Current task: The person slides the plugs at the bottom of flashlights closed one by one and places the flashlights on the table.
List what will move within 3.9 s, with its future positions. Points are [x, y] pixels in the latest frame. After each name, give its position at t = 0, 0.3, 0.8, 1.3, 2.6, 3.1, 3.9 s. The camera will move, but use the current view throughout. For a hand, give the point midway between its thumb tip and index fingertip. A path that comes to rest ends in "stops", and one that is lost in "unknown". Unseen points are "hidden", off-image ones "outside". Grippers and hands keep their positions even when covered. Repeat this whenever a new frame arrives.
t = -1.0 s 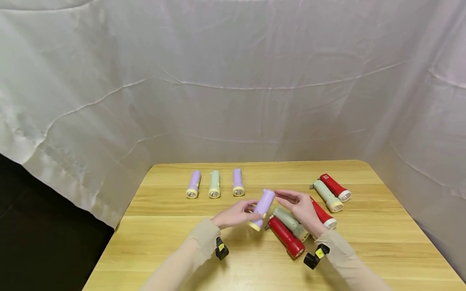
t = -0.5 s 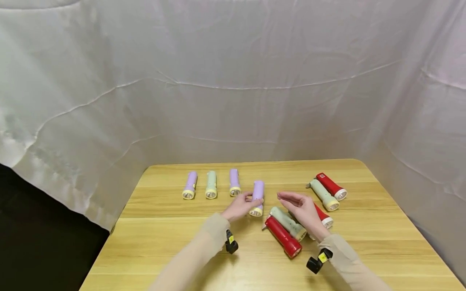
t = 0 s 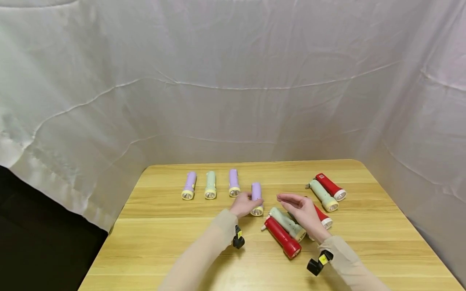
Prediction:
purple flashlight: [256, 199] [257, 199] [258, 199] [259, 199] [257, 181] stops
left hand: [260, 199] [262, 200] [260, 201] [257, 204] [261, 190] [260, 189] [259, 195]

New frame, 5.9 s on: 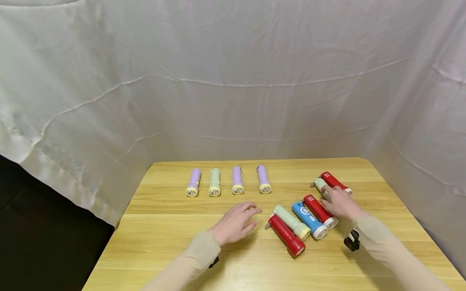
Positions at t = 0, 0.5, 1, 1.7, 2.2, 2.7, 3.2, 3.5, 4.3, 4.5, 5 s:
pale green flashlight: [325, 191] [323, 190] [320, 192] [320, 191] [321, 188] [316, 186] [304, 186] [297, 189] [281, 198] [279, 199] [275, 205]
left hand: [261, 217] [263, 218] [265, 219] [265, 218] [264, 216] [259, 211] [258, 209] [255, 204] [253, 190] [253, 188] [257, 186]
right hand: [322, 197] [322, 189] [321, 189] [321, 196] [321, 191] [313, 187] [303, 185] [294, 188] [280, 199] [278, 201] [274, 205]

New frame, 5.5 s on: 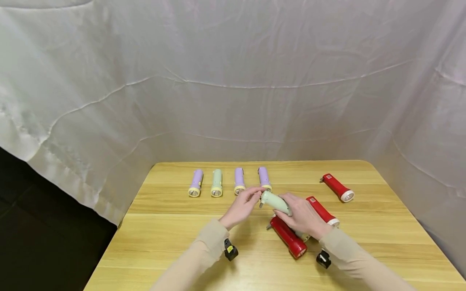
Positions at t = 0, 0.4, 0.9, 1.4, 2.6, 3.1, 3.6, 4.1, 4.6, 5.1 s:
left hand: [266, 191] [269, 197] [266, 194] [265, 194] [267, 198] stops
right hand: [276, 206] [276, 207] [276, 208] [276, 209] [274, 212] stops

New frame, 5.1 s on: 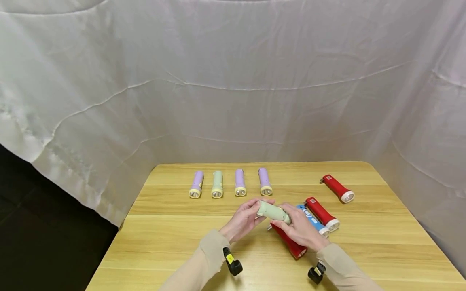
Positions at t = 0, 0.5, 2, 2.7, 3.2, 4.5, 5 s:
pale green flashlight: [275, 213] [275, 213] [275, 213] [273, 211] [270, 214] [278, 199] [287, 183]
left hand: [267, 202] [266, 201] [267, 201] [265, 197] [262, 194] [256, 196] [258, 203]
right hand: [274, 216] [273, 216] [272, 215] [272, 214] [270, 217] [278, 203] [286, 185]

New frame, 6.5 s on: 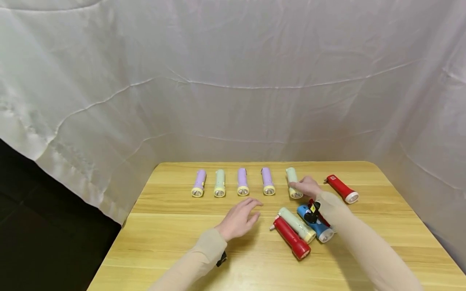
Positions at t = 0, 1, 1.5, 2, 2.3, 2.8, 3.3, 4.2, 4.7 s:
pale green flashlight: [297, 225] [297, 225] [297, 225] [297, 225] [297, 225] [297, 225] [297, 225] [298, 228] [275, 226]
all-red flashlight: [292, 238] [292, 238] [292, 238] [292, 238] [292, 238] [292, 238] [292, 239] [290, 239] [267, 237]
right hand: [294, 188] [296, 191] [297, 189] [300, 183] [300, 190] [307, 214] [313, 220] [311, 219] [305, 219]

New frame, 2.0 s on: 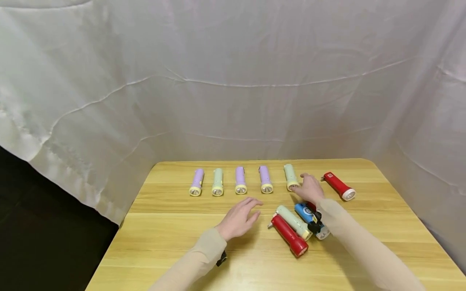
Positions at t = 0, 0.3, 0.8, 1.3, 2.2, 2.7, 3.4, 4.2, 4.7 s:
pale green flashlight: [294, 222] [294, 222] [294, 222] [294, 222] [296, 226] [273, 224] [265, 222] stops
all-red flashlight: [290, 235] [290, 235] [290, 235] [290, 236] [288, 237] [265, 234] [257, 232] stops
blue flashlight: [311, 220] [311, 220] [311, 220] [310, 219] [309, 218] [305, 219] [309, 216] [311, 206] [300, 200]
red flashlight with white rim: [320, 208] [320, 208] [320, 208] [320, 208] [320, 208] [324, 210] [330, 207] stops
right hand: [297, 181] [297, 188] [304, 212] [310, 218] [309, 216] [303, 217] [307, 214] [310, 203] [299, 197]

